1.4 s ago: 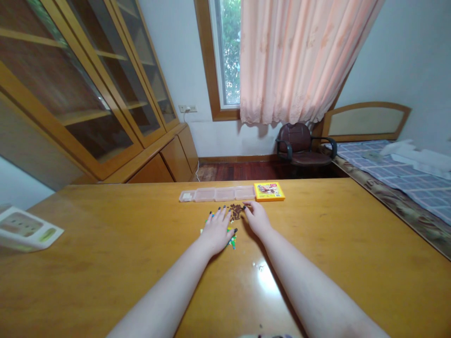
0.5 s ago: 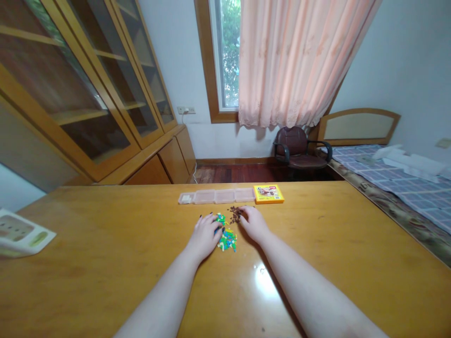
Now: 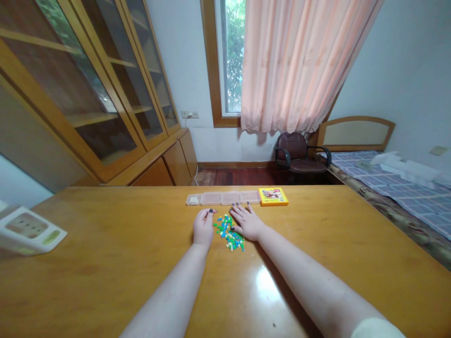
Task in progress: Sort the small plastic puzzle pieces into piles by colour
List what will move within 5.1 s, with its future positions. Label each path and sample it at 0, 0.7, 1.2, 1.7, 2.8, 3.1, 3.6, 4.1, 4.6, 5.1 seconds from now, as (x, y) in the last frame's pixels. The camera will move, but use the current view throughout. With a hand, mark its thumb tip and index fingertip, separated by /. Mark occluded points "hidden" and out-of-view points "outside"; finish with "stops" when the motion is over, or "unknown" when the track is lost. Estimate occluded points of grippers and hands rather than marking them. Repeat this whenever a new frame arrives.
left hand: (210, 212)/(215, 212) (214, 212)/(218, 214) (215, 213)/(219, 214) (218, 214)/(222, 216) (220, 215)/(224, 216) stops
right hand: (232, 227)/(230, 211) (243, 218)/(237, 214) (246, 214)/(246, 209) (238, 223)/(235, 212) (265, 229)/(264, 214) (276, 217)/(272, 210) (277, 218)/(277, 222) (277, 233)/(276, 238) (274, 227)/(271, 225) (273, 219)/(270, 217)

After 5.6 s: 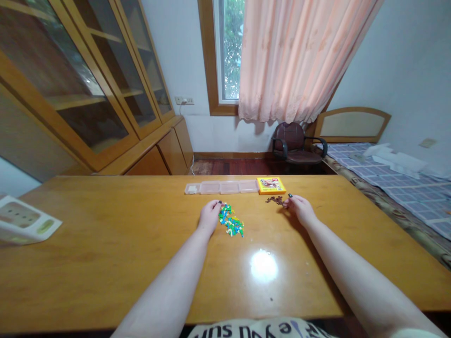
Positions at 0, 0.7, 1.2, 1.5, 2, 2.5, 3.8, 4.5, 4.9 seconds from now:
left hand: (221, 203)/(225, 205) (219, 203)/(223, 204) (225, 209)/(222, 201) (225, 209)/(222, 200) (226, 211)/(225, 201) (226, 211)/(225, 201) (237, 206)/(240, 198) (229, 200)/(233, 198) (231, 201)/(235, 199)
right hand: (288, 197)/(286, 202) (292, 191)/(286, 196) (272, 201)/(268, 200) (270, 194)/(267, 194) (292, 197)/(293, 208) (287, 194)/(287, 204) (261, 204)/(259, 208) (249, 247)/(248, 220) (263, 211)/(265, 197)

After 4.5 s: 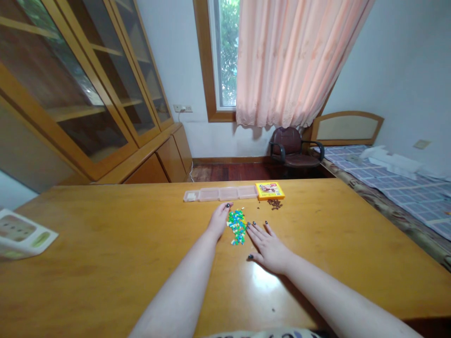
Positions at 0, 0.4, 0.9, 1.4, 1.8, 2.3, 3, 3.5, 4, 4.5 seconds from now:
left hand: (228, 207)/(232, 205) (230, 208)/(234, 205) (230, 208)/(234, 206) (231, 209)/(235, 207) (232, 209)/(235, 207) (232, 209)/(236, 207) (232, 210)/(236, 208) (227, 208)/(231, 204) (238, 223)/(242, 208) (219, 215)/(227, 212)
right hand: (249, 256)/(247, 227) (262, 217)/(264, 202) (261, 217)/(267, 203) (262, 216)/(266, 205) (259, 222)/(261, 212) (245, 228)/(245, 214) (256, 217)/(260, 204) (250, 229)/(250, 210) (243, 237)/(240, 209) (248, 218)/(244, 211)

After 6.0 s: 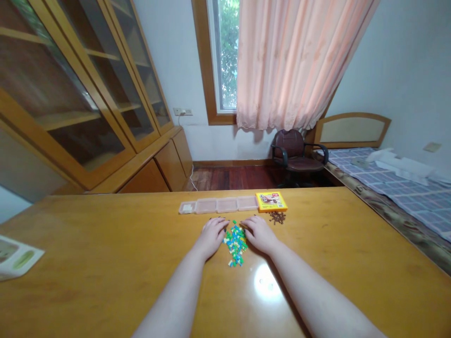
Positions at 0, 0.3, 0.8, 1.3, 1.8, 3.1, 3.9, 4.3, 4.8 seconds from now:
left hand: (223, 231)/(231, 223) (229, 234)/(235, 226) (221, 227)/(229, 227) (222, 228)/(230, 226) (222, 228)/(230, 222) (222, 232)/(230, 235) (222, 229)/(229, 233) (221, 228)/(230, 224) (227, 235)/(240, 231)
right hand: (246, 230)/(240, 226) (246, 234)/(239, 228) (245, 234)/(237, 228) (245, 229)/(240, 222) (241, 233)/(239, 232) (238, 241)/(233, 231) (238, 239)/(235, 231) (242, 231)/(239, 225) (250, 223)/(245, 228)

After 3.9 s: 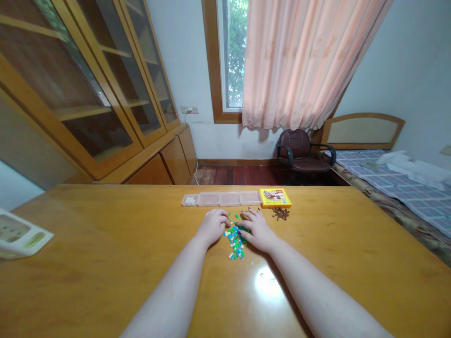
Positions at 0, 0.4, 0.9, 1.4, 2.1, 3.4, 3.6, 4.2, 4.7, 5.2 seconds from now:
left hand: (224, 222)/(231, 226) (223, 221)/(232, 218) (229, 228)/(242, 224) (229, 227)/(240, 228) (231, 230)/(243, 229) (232, 231)/(242, 226) (232, 229)/(238, 228) (233, 232)/(240, 232) (235, 240)/(247, 234) (233, 234)/(243, 224)
right hand: (240, 232)/(237, 225) (245, 224)/(242, 219) (252, 217)/(247, 221) (250, 221)/(245, 225) (251, 217)/(247, 224) (248, 219)/(246, 228) (248, 218)/(245, 224) (249, 217)/(249, 231) (252, 215)/(251, 226) (250, 217)/(248, 226)

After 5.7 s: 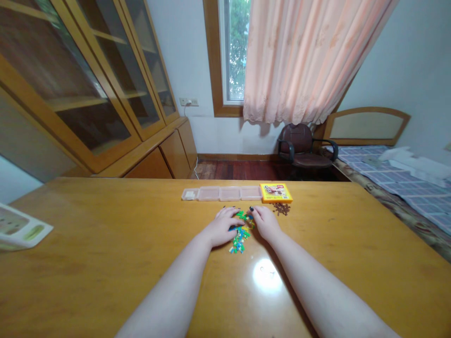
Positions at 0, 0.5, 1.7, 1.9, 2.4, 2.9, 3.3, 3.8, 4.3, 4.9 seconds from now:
left hand: (235, 232)/(245, 225) (236, 224)/(240, 224) (242, 238)/(249, 231) (242, 239)/(250, 229) (241, 232)/(247, 227) (241, 235)/(247, 227) (242, 242)/(251, 232) (243, 243)/(252, 233) (237, 230)/(247, 229) (238, 234)/(248, 229)
right hand: (252, 209)/(249, 216) (252, 210)/(250, 222) (253, 209)/(253, 224) (252, 210)/(253, 225) (252, 211)/(250, 223) (252, 209)/(252, 223) (257, 206)/(254, 214) (257, 207)/(253, 217) (246, 221)/(249, 236) (248, 215)/(251, 231)

